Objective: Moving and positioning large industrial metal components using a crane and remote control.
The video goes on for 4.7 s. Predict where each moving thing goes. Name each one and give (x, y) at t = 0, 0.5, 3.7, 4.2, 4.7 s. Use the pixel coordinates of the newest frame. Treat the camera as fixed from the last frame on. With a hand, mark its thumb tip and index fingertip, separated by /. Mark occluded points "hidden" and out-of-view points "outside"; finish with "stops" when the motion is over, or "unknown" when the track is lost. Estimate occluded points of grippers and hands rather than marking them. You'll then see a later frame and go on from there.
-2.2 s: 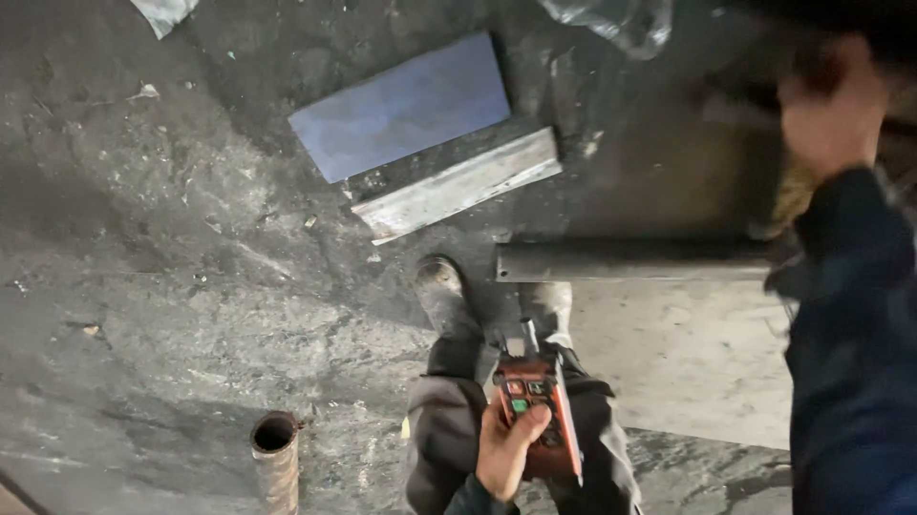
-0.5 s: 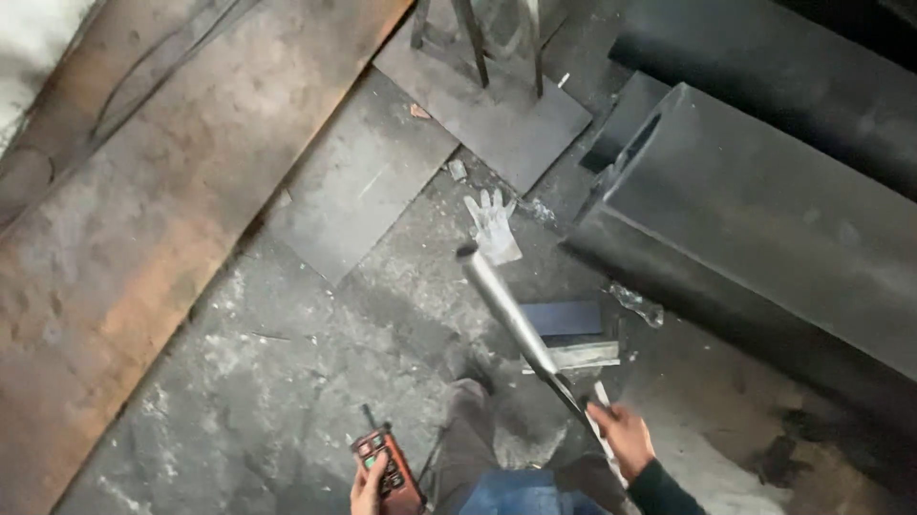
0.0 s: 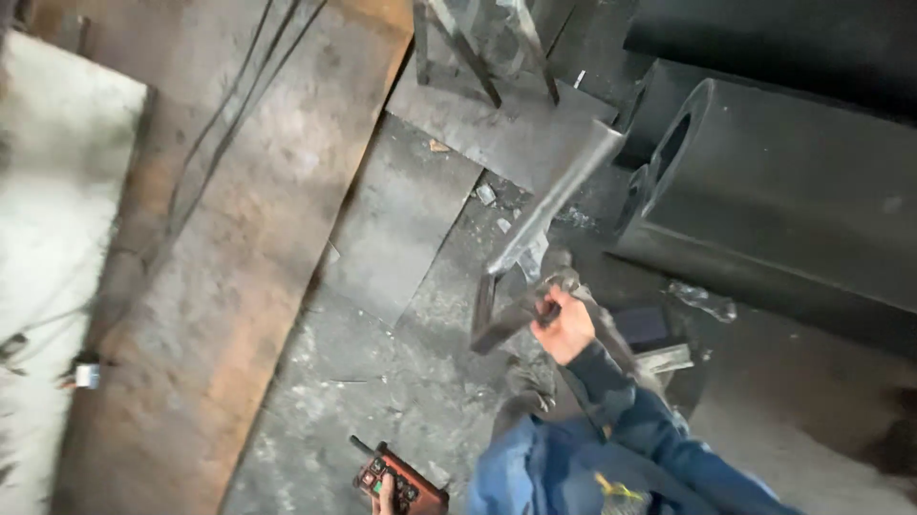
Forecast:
orange crane remote control: (411, 473) (387, 421) hidden (526, 77) (573, 108)
steel C-shaped lifting bracket: (490, 298) (548, 267) (773, 52) (764, 51) (805, 93)
right hand: (556, 286)/(554, 294) (612, 283)/(608, 289) (908, 78)/(885, 66) (904, 63)/(885, 53) outside/(910, 123)

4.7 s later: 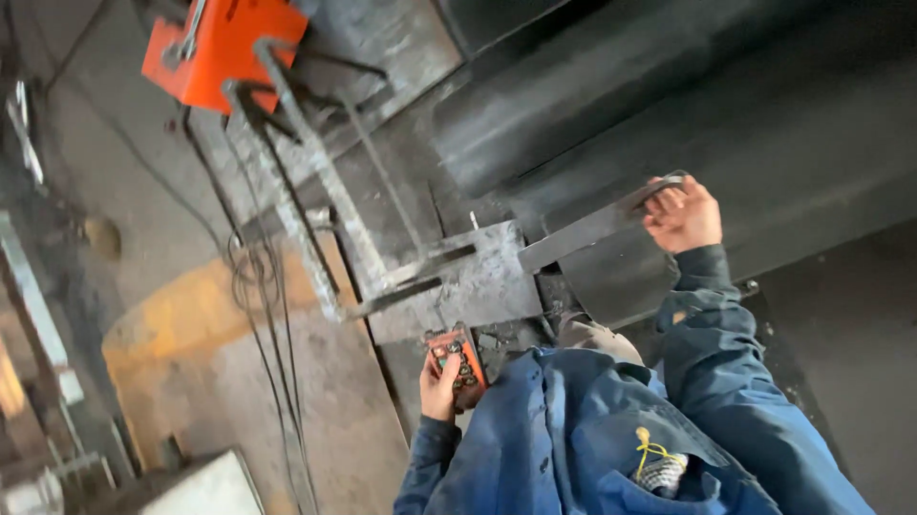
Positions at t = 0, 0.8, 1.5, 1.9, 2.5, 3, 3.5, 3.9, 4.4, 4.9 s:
orange crane remote control: (457, 363) (453, 335) (471, 306) (496, 281) (586, 314) (622, 375) (741, 394) (868, 321) (724, 124) outside
steel C-shaped lifting bracket: (573, 237) (560, 243) (292, 73) stops
left hand: (454, 356)/(452, 339) (449, 323)/(440, 306) (468, 288)/(470, 280) (495, 260)/(498, 255) (604, 298)/(608, 295) (634, 354)/(643, 362) (765, 368)/(770, 372) (910, 290)/(913, 297) (730, 89)/(733, 87) outside
right hand: (690, 177)/(660, 183) (702, 188)/(668, 195) (678, 332)/(665, 344) (610, 370)/(613, 364) (614, 467)/(614, 466) (630, 449)/(648, 445) (705, 482)/(704, 470) (728, 430)/(728, 411) outside (854, 178)/(839, 158)

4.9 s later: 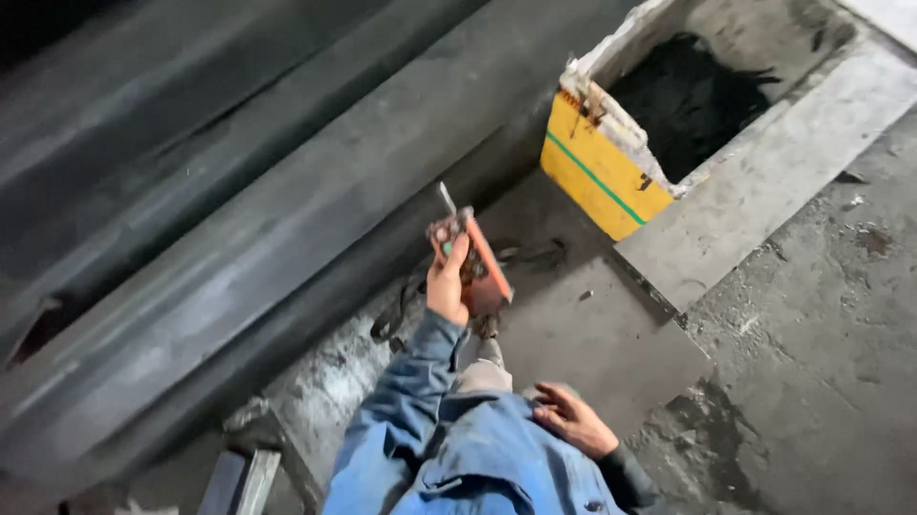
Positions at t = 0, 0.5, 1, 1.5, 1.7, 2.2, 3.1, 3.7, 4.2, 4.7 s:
orange crane remote control: (471, 262) (487, 161) (468, 161) (467, 160) (466, 159) (469, 165) (506, 191) (501, 203) (503, 208) (500, 211)
left hand: (460, 242)/(461, 234) (474, 148)/(471, 141) (458, 154)/(445, 147) (469, 156)/(446, 147) (468, 155)/(446, 146) (475, 161)/(452, 152) (511, 190)/(490, 173) (501, 202)/(485, 189) (505, 210)/(488, 196) (502, 210)/(485, 198)
right hand: (541, 417)/(536, 392) (604, 299)/(582, 277) (611, 265)/(581, 248) (576, 199)/(556, 186) (570, 198)/(548, 185) (540, 172)/(527, 144) (509, 170)/(501, 168) (501, 181)/(495, 178) (502, 186)/(495, 181) (501, 189)/(496, 187)

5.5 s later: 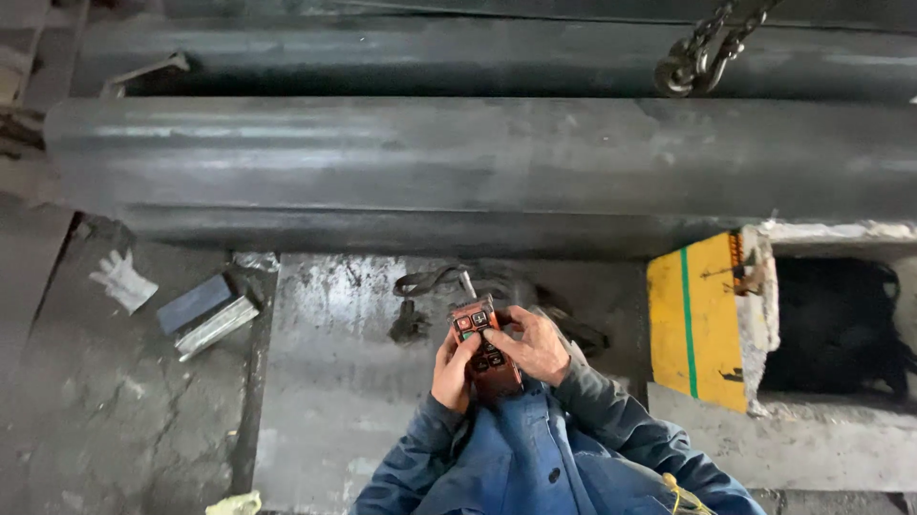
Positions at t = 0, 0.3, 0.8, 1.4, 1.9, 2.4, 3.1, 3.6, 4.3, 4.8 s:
orange crane remote control: (484, 348) (453, 331) (429, 266) (433, 228) (419, 231) (409, 233) (412, 234) (413, 250) (421, 266) (429, 271)
left hand: (473, 338)/(477, 316) (444, 324)/(446, 307) (424, 264)/(417, 250) (430, 235)/(411, 214) (425, 230)/(412, 213) (409, 232)/(404, 219) (410, 229)/(404, 216) (402, 236)/(400, 226) (412, 256)/(399, 246) (421, 259)/(414, 250)
right hand: (490, 334)/(492, 320) (462, 316)/(467, 299) (433, 248)/(433, 233) (433, 204)/(429, 197) (421, 212)/(427, 206) (409, 211)/(422, 204) (408, 212)/(424, 207) (452, 201)/(451, 193) unknown

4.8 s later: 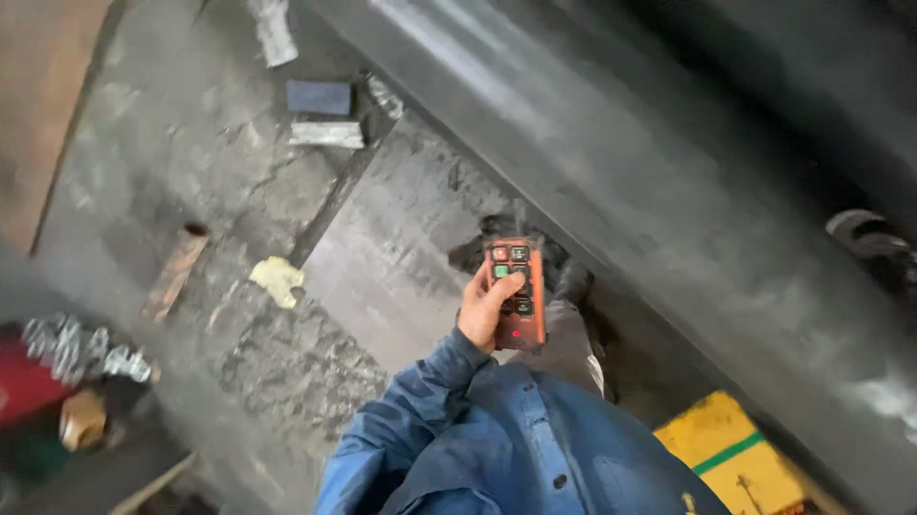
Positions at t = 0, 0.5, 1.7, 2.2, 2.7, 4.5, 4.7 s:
orange crane remote control: (516, 292) (457, 282) (262, 220) (270, 193) (306, 179) hidden (423, 277)
steel crane hook with chain: (857, 232) (734, 200) hidden hidden (476, 121) (545, 138) (517, 156)
left hand: (515, 278)/(516, 256) (454, 269)/(462, 253) (252, 206)/(262, 197) (265, 176)/(275, 169) (304, 163)/(317, 161) unknown
right hand: (796, 185)/(816, 174) (681, 323)/(716, 334) unknown

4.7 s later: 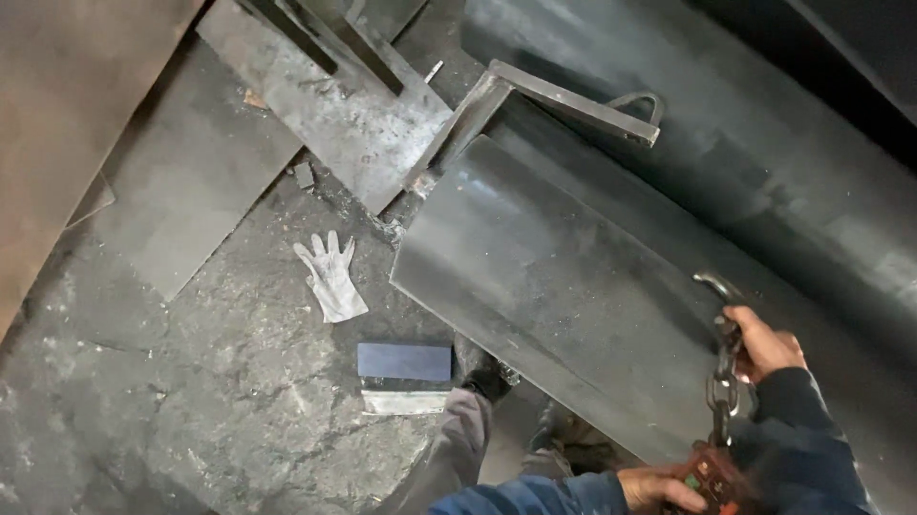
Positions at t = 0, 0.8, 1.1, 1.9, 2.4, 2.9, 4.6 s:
orange crane remote control: (712, 484) (480, 253) (468, 268) (427, 241) (387, 168) (494, 439) outside
steel crane hook with chain: (725, 300) (682, 232) (686, 126) (669, 140) (544, 55) (544, 55) hidden
dark work glove: hidden hidden hidden hidden hidden (623, 456) (671, 365)
left hand: (695, 514)/(718, 492) (455, 230)/(488, 223) (449, 253)/(489, 249) (421, 243)/(464, 237) (374, 143)/(404, 154) (503, 427)/(513, 419) outside
right hand: (731, 310)/(731, 331) (682, 195)/(716, 189) (689, 103)/(729, 74) (710, 185)/(727, 160) (527, 415)/(549, 400) outside (645, 378)/(646, 375)

